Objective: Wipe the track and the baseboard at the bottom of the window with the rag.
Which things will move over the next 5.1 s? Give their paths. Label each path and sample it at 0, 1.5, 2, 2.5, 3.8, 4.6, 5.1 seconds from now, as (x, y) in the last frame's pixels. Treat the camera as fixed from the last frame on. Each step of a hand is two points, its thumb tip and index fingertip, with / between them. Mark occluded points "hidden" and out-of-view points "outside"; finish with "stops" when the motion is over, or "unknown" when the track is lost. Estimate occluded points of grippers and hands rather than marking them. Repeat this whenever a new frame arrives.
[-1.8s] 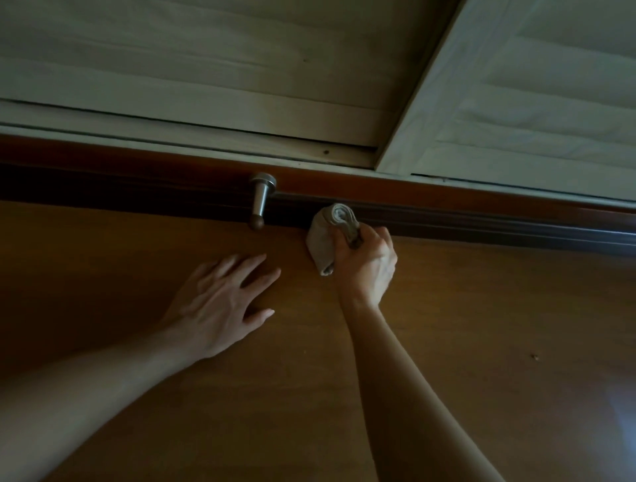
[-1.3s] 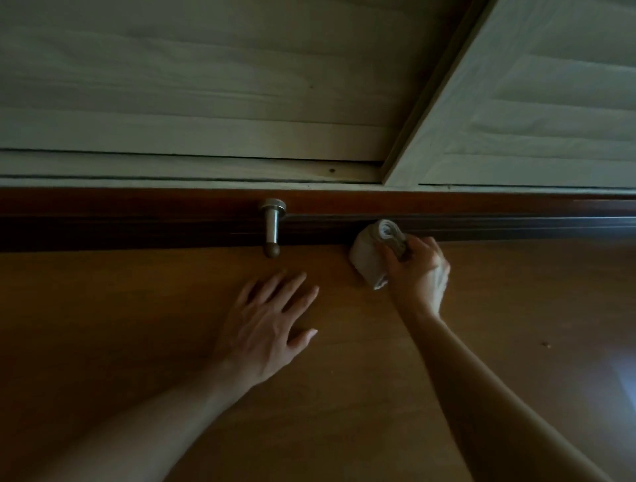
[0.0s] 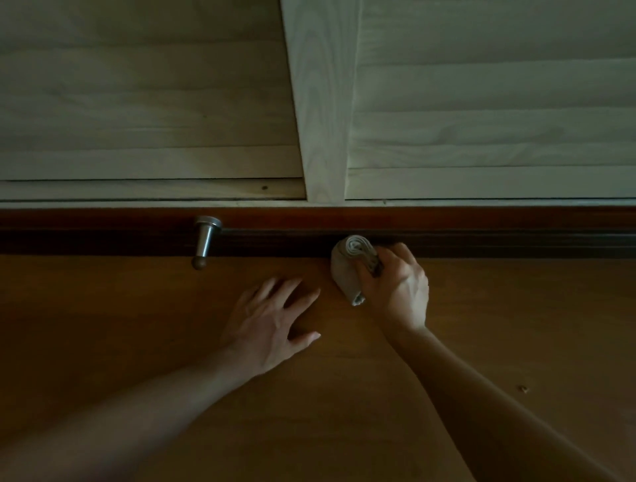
rolled grey rag: (352, 264) (414, 265) (483, 267) (465, 265) (445, 269) (514, 267) (517, 266)
left hand: (320, 334)/(317, 290) (360, 339)/(352, 287) (360, 331)/(356, 285) (353, 341)/(348, 297) (396, 340)/(417, 292) (442, 338)/(445, 290) (487, 331)/(479, 279)
right hand: (359, 262)/(370, 266) (425, 263)/(434, 268) (501, 264)/(508, 273) (478, 260)/(485, 262) (458, 262)/(466, 273) (527, 264)/(540, 280) (527, 262)/(538, 271)

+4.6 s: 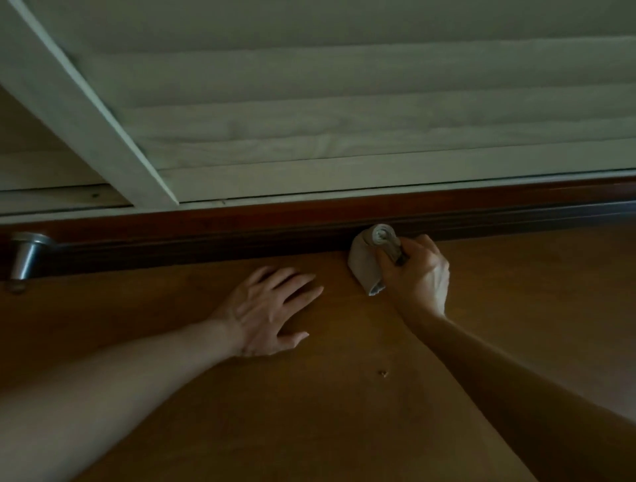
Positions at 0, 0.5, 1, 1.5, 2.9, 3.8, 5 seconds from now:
rolled grey rag: (372, 255) (373, 255) (397, 253) (452, 247) (409, 251) (421, 250) (522, 240)
left hand: (307, 334)/(316, 284) (348, 322)/(345, 271) (352, 312)/(340, 271) (352, 314)/(337, 280) (331, 333)/(329, 280) (383, 333)/(370, 292) (495, 299)/(467, 253)
right hand: (382, 252)/(393, 266) (381, 250)/(393, 258) (408, 249)/(418, 254) (463, 242)/(469, 248) (418, 245)/(428, 252) (428, 242)/(437, 240) (537, 235)/(538, 239)

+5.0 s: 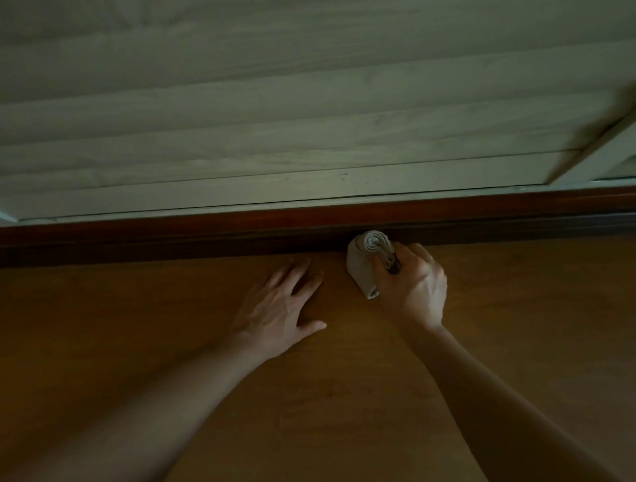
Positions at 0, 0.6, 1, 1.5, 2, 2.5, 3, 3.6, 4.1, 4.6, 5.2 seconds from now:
rolled grey rag: (368, 260) (367, 260) (377, 259) (465, 254) (492, 254) (398, 258) (349, 260) (477, 254) (490, 254) (510, 256) (556, 250)
left hand: (327, 319)/(320, 269) (331, 311)/(321, 283) (326, 310)/(322, 282) (325, 313)/(323, 281) (325, 310)/(326, 282) (324, 310)/(324, 282) (321, 313)/(323, 286) (320, 311)/(323, 283) (408, 323)/(376, 278) (477, 333)/(450, 280) (489, 305)/(455, 268)
right hand: (379, 256)/(388, 259) (378, 254)/(386, 256) (388, 255)/(398, 255) (483, 253)/(489, 254) (511, 253)/(518, 271) (414, 255)/(422, 256) (359, 255)/(370, 255) (492, 250)/(506, 262) (506, 249)/(512, 252) (522, 247)/(527, 251) (574, 246)/(580, 248)

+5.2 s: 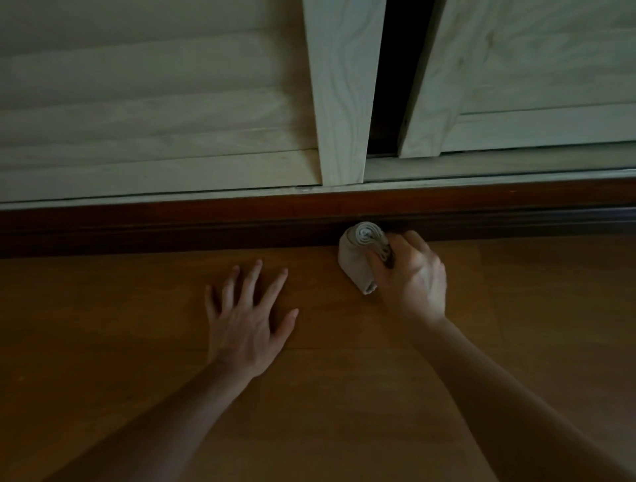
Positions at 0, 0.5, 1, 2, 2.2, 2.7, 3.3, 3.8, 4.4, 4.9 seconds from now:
rolled grey rag: (361, 253) (370, 253) (420, 252) (390, 253) (318, 254) (334, 254) (442, 250) (474, 250) (468, 250) (479, 249)
left hand: (297, 308)/(282, 271) (293, 308)/(282, 274) (315, 328)/(306, 296) (318, 329)/(307, 295) (317, 334)/(306, 299) (328, 324)/(316, 297) (380, 324)/(367, 283) (384, 319)/(367, 282) (419, 306)/(399, 266) (416, 312)/(395, 278)
right hand: (372, 249)/(386, 252) (384, 248)/(395, 250) (438, 247)/(447, 250) (402, 246)/(412, 254) (327, 248)/(338, 248) (345, 247)/(357, 245) (457, 248)/(471, 251) (492, 246)/(503, 256) (482, 242)/(485, 251) (492, 245)/(501, 249)

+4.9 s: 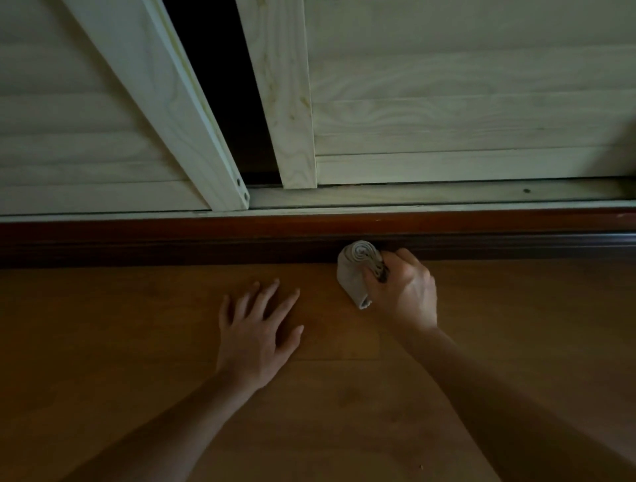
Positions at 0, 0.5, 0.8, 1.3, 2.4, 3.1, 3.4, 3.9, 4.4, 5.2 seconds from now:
rolled grey rag: (358, 270) (335, 272) (333, 271) (395, 271) (448, 269) (495, 269) (490, 268) (326, 269) (363, 271) (492, 267)
left hand: (302, 327)/(294, 295) (299, 326)/(292, 295) (297, 327)/(291, 296) (306, 321)/(298, 291) (308, 320)/(299, 290) (307, 320)/(300, 291) (307, 320)/(300, 290) (302, 321)/(297, 296) (303, 323)/(296, 295) (441, 327)/(427, 286)
right hand: (367, 267)/(378, 270) (343, 267)/(355, 271) (341, 266)/(351, 269) (410, 269)/(420, 280) (464, 266)/(473, 273) (513, 265)/(520, 281) (507, 264)/(513, 281) (333, 263)/(343, 264) (374, 265)/(384, 272) (509, 266)/(518, 276)

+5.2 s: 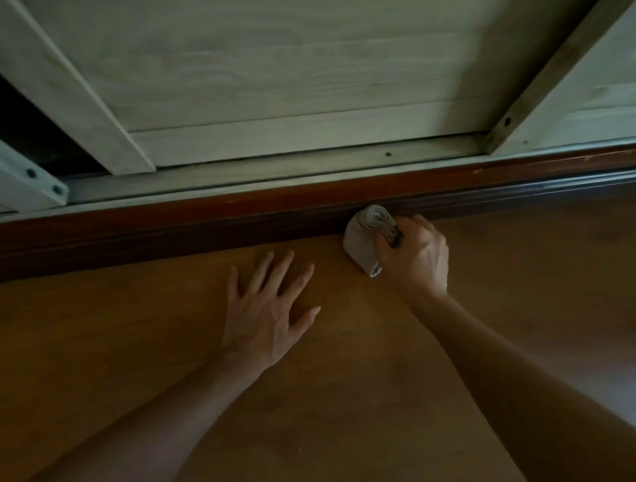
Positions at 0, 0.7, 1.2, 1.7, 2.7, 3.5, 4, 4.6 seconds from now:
rolled grey rag: (367, 238) (379, 236) (373, 237) (362, 240) (403, 233) (455, 225) (511, 218) (509, 218)
left hand: (318, 306)/(309, 265) (345, 299)/(334, 256) (343, 294)/(333, 265) (347, 290)/(326, 260) (341, 291)/(325, 260) (357, 293)/(339, 261) stops
right hand: (381, 234)/(391, 244) (392, 230)/(399, 235) (383, 232)/(391, 233) (374, 230)/(381, 237) (417, 227)/(421, 232) (471, 219)/(474, 222) (533, 215)/(534, 227) (531, 213)/(529, 226)

